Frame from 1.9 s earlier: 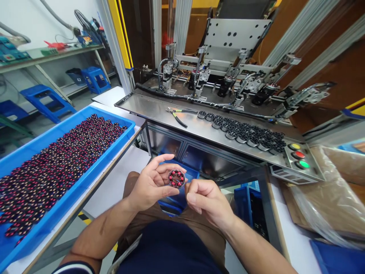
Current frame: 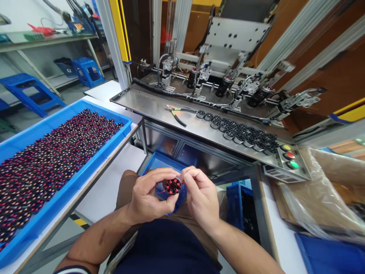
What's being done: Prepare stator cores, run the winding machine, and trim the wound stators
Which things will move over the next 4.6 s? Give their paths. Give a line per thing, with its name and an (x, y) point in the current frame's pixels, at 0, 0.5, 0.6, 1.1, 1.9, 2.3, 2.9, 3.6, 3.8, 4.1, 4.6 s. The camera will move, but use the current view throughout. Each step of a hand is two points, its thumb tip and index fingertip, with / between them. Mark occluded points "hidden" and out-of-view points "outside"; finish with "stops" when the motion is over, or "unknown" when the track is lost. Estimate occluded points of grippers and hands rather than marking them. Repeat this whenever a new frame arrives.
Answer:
red-wound stator: (173, 185) (168, 182) (167, 182) (169, 183) (166, 183) (172, 191) (178, 189) (179, 184) (178, 182) (177, 183) (180, 186)
left hand: (174, 190)/(176, 176) (173, 190)/(170, 171) (173, 191)/(171, 172) (176, 194)/(174, 173) (172, 192)/(171, 172) (179, 206)/(181, 182) (189, 202)/(179, 180) (178, 189)/(185, 178) (173, 188)/(182, 173) (161, 192)/(166, 185) (175, 194)/(178, 180)
right hand: (185, 172)/(183, 182) (180, 183)/(180, 191) (180, 183)/(179, 190) (183, 185)/(181, 193) (177, 194)/(176, 193) (178, 206)/(171, 201) (192, 191)/(188, 194) (192, 184)/(188, 192) (191, 183)/(186, 189) (192, 179)/(188, 189) (195, 189)/(190, 197)

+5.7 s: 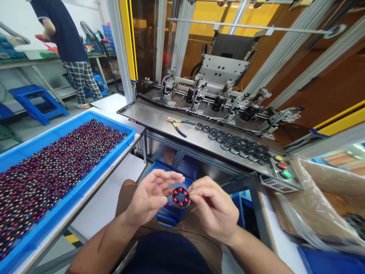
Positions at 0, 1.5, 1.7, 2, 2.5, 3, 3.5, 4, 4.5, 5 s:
red-wound stator: (181, 197) (176, 189) (171, 183) (175, 201) (177, 194) (181, 184) (186, 182) (186, 175) (192, 186) (194, 188)
left hand: (170, 197)/(173, 184) (165, 196)/(182, 192) (158, 198)/(164, 178) (163, 181)/(185, 200) (162, 169)/(180, 185) (170, 181)/(173, 168) (189, 196)/(184, 172) (185, 187)/(180, 173) (183, 193)/(182, 174) (196, 203)/(194, 179)

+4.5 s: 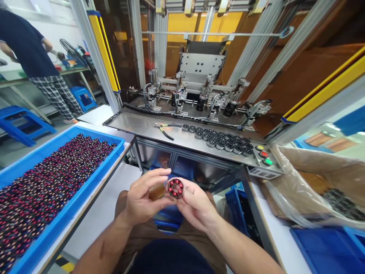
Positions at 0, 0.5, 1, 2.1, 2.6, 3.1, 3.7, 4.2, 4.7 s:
red-wound stator: (176, 188) (178, 190) (176, 190) (168, 193) (146, 187) (137, 182) (146, 184) (154, 186) (156, 185)
green and black cutting pliers: (165, 129) (165, 129) (165, 129) (165, 129) (165, 129) (163, 129) (181, 197) (178, 212) (177, 211)
left hand: (170, 197)/(165, 178) (180, 204)/(179, 181) (178, 202)/(177, 181) (168, 197)/(174, 188) (146, 195)/(146, 181) (139, 193)/(137, 185) (145, 194)/(139, 180) (156, 197)/(157, 188) (157, 197)/(158, 187)
right hand: (182, 193)/(169, 182) (177, 197)/(178, 184) (182, 196)/(180, 200) (173, 210)/(178, 194) (165, 141)/(165, 132) (164, 133)/(163, 127) (179, 212)/(176, 184) (178, 222)/(168, 195) (180, 217)/(168, 196)

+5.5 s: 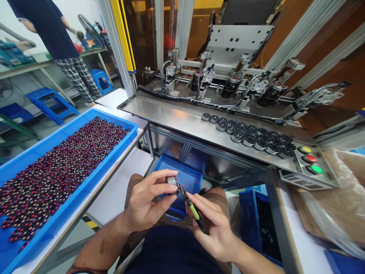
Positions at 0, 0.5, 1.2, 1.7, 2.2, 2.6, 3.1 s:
red-wound stator: (172, 184) (173, 191) (171, 185) (171, 184) (169, 187) (169, 186) (152, 181)
green and black cutting pliers: (192, 209) (190, 208) (198, 197) (198, 221) (191, 214) (192, 213) (211, 199)
left hand: (171, 198)/(176, 187) (174, 205)/(174, 184) (170, 196)/(170, 185) (167, 190)/(173, 183) (165, 192)/(163, 194) (165, 192)/(163, 193) (145, 191)/(150, 164)
right hand: (197, 217)/(184, 190) (193, 219)/(183, 186) (199, 209)/(191, 179) (211, 250)/(196, 205) (201, 242)/(191, 202) (196, 233)/(182, 198) (212, 219)/(205, 189)

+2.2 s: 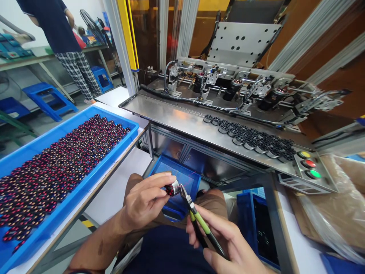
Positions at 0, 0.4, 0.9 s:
red-wound stator: (173, 188) (173, 188) (156, 182)
green and black cutting pliers: (196, 217) (197, 215) (215, 201)
left hand: (168, 194)/(167, 196) (168, 193)/(167, 195) (149, 193)/(153, 164)
right hand: (204, 245)/(195, 205) (199, 235)/(185, 199) (215, 222)/(208, 191)

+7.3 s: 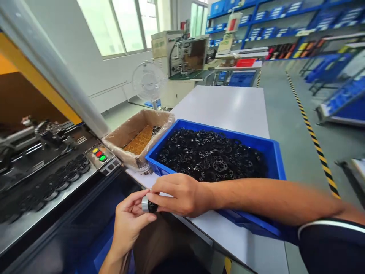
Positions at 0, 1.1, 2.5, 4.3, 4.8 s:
black plastic insulator cap: (153, 205) (140, 205) (150, 206) hidden hidden
black plastic insulator cap: hidden (163, 176) (157, 199) hidden hidden
left hand: (159, 214)/(150, 190) (157, 207)/(150, 182) (155, 219)/(162, 185) unknown
right hand: (157, 208)/(150, 199) (160, 174)/(160, 175) (163, 204)/(153, 203) unknown

